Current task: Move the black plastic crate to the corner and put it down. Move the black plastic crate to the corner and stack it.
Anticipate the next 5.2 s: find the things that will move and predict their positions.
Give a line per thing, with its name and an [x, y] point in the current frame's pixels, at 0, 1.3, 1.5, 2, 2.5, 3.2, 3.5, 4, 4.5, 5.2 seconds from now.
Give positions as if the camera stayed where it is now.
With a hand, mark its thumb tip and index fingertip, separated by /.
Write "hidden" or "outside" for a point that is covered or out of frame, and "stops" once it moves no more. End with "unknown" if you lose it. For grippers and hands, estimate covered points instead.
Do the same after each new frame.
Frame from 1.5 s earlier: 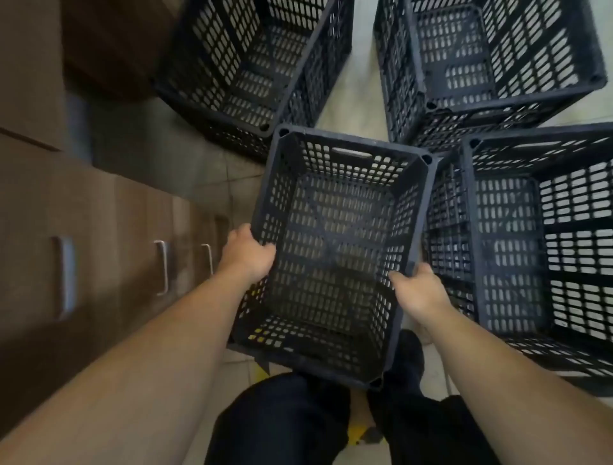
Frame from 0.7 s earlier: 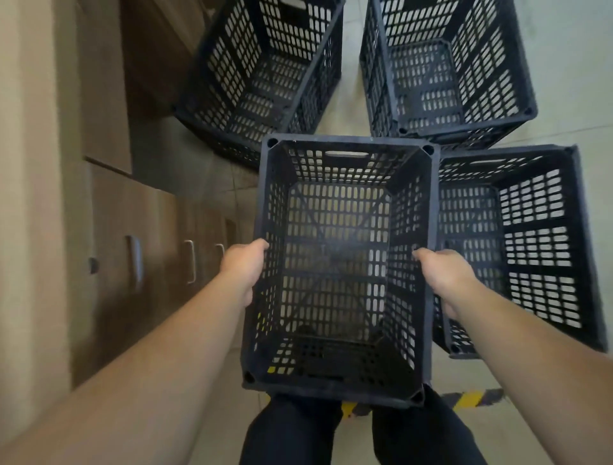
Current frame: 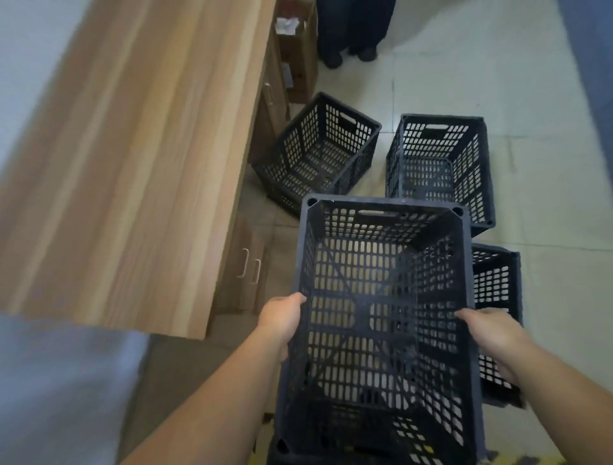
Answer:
black plastic crate: [381, 331] outside outside outside outside [189, 439] [185, 440] [173, 432] stops
left hand: [306, 295]/[308, 305] outside outside outside outside outside outside outside outside [329, 418]/[325, 399]
right hand: [458, 311]/[460, 321] outside outside outside [117, 453]/[127, 449] [145, 422]/[153, 416] [143, 429]/[151, 408] outside/[135, 439] outside/[194, 431] [406, 419]/[417, 391]

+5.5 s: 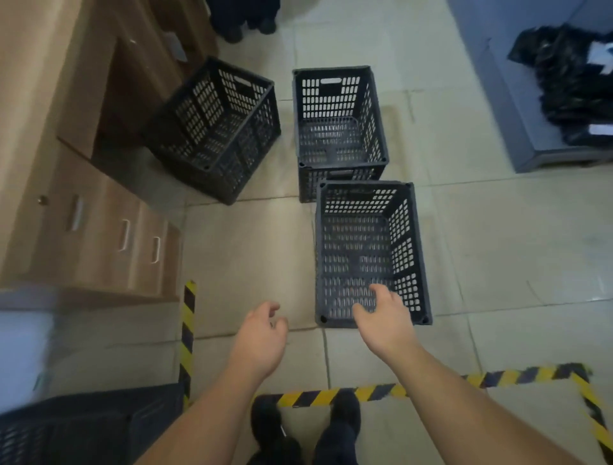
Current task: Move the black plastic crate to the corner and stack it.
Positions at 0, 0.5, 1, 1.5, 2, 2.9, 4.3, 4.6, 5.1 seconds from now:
black plastic crate: [369, 252] [369, 252] [361, 264] [357, 266] [362, 264] [299, 296] outside outside outside
left hand: [279, 312]/[277, 300] [321, 252]/[317, 247] [331, 236]/[325, 235] [327, 244]/[324, 247] [320, 244]/[317, 248] [206, 309]/[214, 316] outside outside outside
right hand: [359, 301]/[372, 283] [409, 256]/[422, 254] [413, 249]/[421, 250] [406, 241]/[413, 246] [416, 240]/[420, 244] [330, 235]/[338, 244] outside outside outside

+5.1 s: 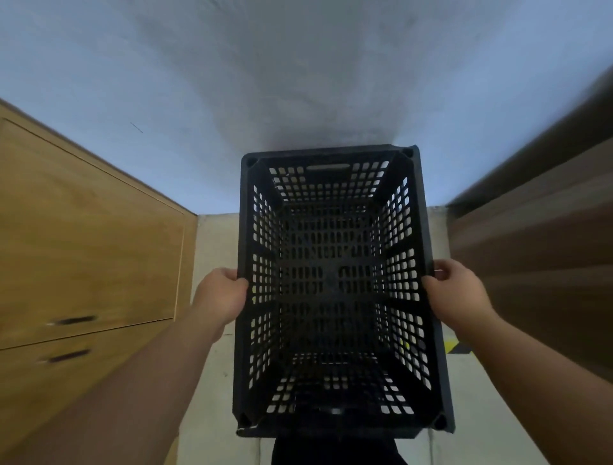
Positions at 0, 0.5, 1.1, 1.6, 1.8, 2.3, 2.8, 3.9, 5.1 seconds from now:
left hand: [242, 280]/[247, 279] [241, 285]/[244, 281] [261, 270]/[258, 246] [391, 296]/[388, 260] [555, 372]/[539, 314] unknown
right hand: [426, 279]/[425, 267] [432, 286]/[430, 268] [449, 311]/[464, 287] outside outside unknown

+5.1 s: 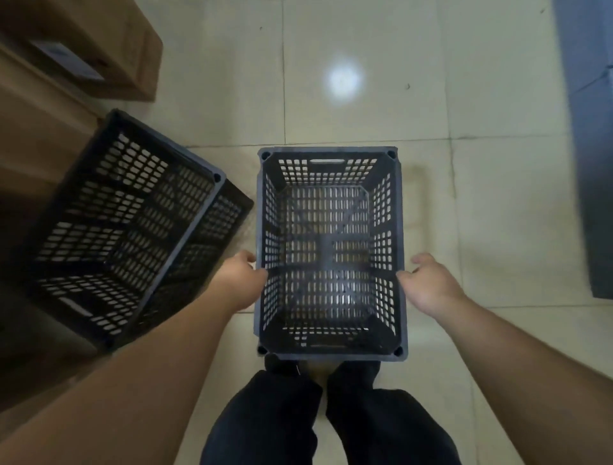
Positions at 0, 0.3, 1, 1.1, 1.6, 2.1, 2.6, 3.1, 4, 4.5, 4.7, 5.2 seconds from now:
black plastic crate: [330, 252] [331, 253] [338, 272] [340, 274] [304, 260] [101, 335] hidden hidden hidden hidden hidden hidden
left hand: [263, 268]/[251, 256] [272, 254]/[257, 242] [243, 262]/[252, 258] [228, 260]/[242, 258] outside unknown
right hand: [405, 268]/[414, 256] [390, 254]/[405, 245] [414, 245]/[417, 255] [425, 243]/[429, 255] [484, 122]/[482, 171] unknown

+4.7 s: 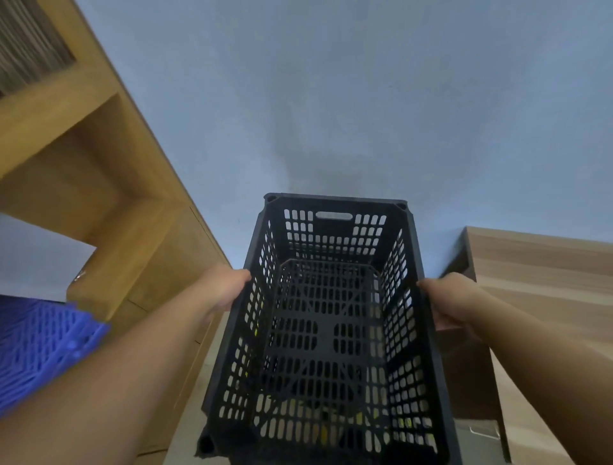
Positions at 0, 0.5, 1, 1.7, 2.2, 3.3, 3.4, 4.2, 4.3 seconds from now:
black plastic crate: [328, 331] [322, 286] [313, 279] [310, 284] [314, 285] hidden hidden hidden hidden
left hand: [248, 275]/[247, 289] [258, 257]/[258, 262] [250, 255]/[251, 260] [248, 251]/[243, 240] [307, 234]/[306, 221] outside outside outside outside
right hand: [421, 282]/[423, 302] [391, 261]/[391, 277] [382, 270]/[385, 268] [380, 270]/[391, 269] [426, 285]/[439, 284] outside outside outside outside

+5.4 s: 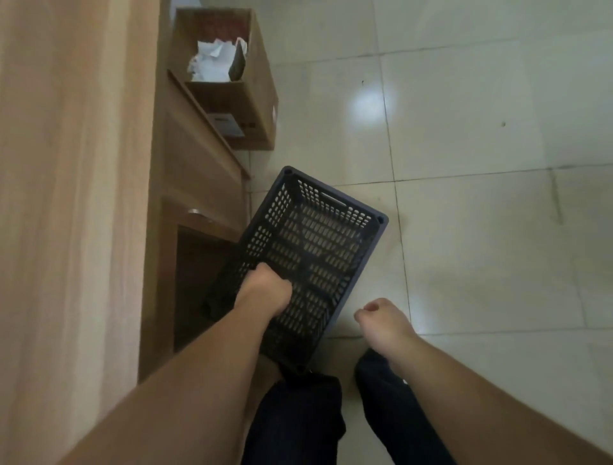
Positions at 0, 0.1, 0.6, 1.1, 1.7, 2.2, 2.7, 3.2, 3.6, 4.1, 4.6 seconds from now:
black plastic crate: [302, 267] [302, 267] [308, 264] [308, 268] [376, 260] [482, 140] hidden hidden hidden hidden hidden
left hand: [286, 280]/[270, 276] [280, 273]/[264, 268] [268, 240]/[252, 228] [264, 235]/[252, 234] [289, 220]/[281, 229] outside unknown
right hand: [360, 310]/[365, 306] [358, 309]/[363, 305] [339, 297]/[353, 294] [351, 289]/[351, 297] [500, 224]/[496, 227] outside unknown

